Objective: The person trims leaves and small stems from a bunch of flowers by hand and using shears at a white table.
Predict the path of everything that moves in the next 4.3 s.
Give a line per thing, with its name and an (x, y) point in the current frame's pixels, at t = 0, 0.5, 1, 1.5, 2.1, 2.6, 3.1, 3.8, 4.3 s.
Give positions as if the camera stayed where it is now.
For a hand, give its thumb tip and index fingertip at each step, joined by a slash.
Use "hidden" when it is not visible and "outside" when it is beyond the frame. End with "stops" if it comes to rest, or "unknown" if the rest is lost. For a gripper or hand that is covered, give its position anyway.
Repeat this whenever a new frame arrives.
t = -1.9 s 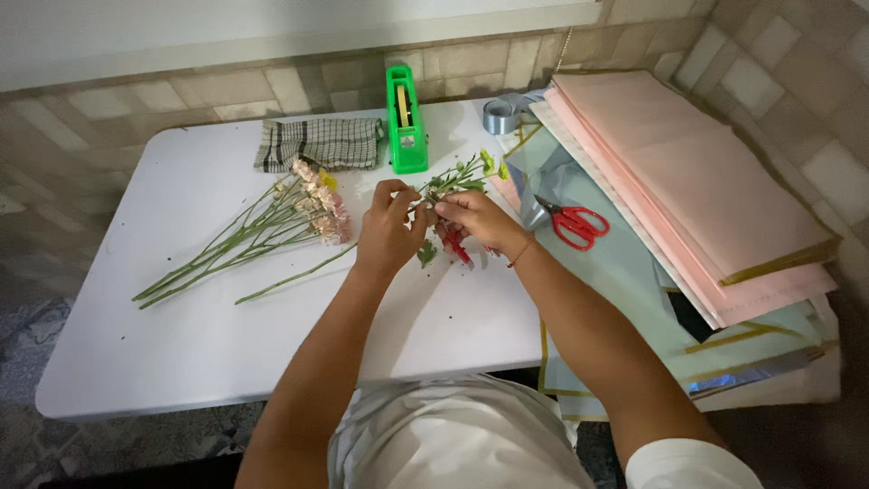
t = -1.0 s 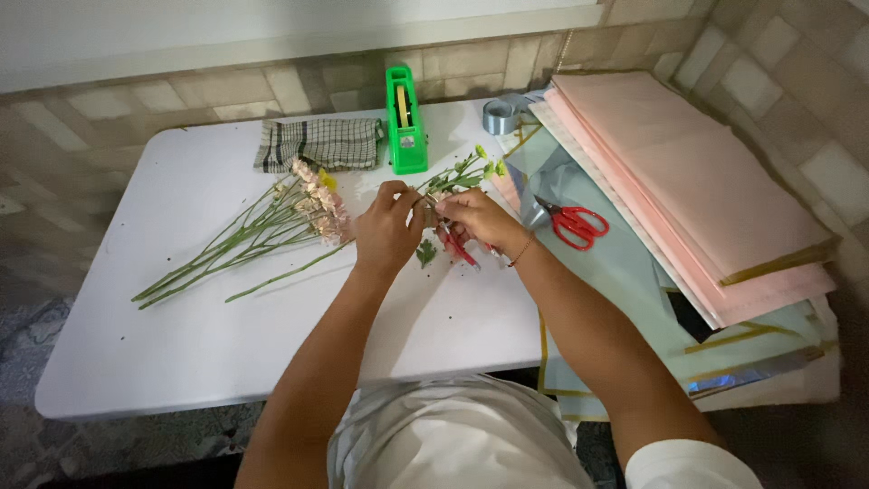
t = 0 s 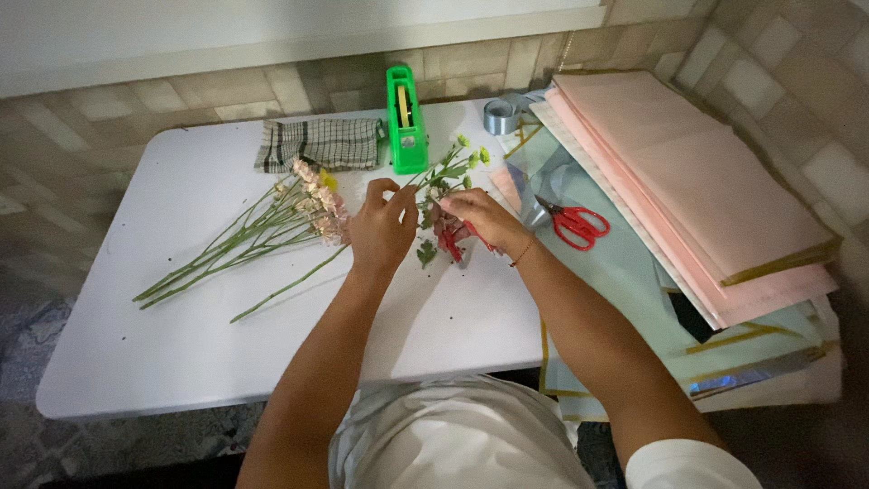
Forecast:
red-handled pruning shears: (451, 232) (452, 215) (453, 203) (452, 205) (451, 207) (446, 212) (445, 210) (453, 196) (446, 214)
left hand: (408, 198)/(411, 192) (401, 196)/(404, 191) (398, 195)/(403, 186) (406, 206)/(410, 190) (395, 191)/(393, 182) (396, 189)/(395, 184) (395, 191)/(400, 185) (399, 189)/(400, 185) (398, 189)/(398, 191)
right hand: (440, 203)/(434, 217) (452, 199)/(437, 185) (457, 182)/(438, 177) (461, 186)/(445, 181) (449, 200)/(431, 191) (445, 198)/(425, 194) (448, 196)/(438, 209) (459, 188)/(441, 191) (446, 194)/(432, 216)

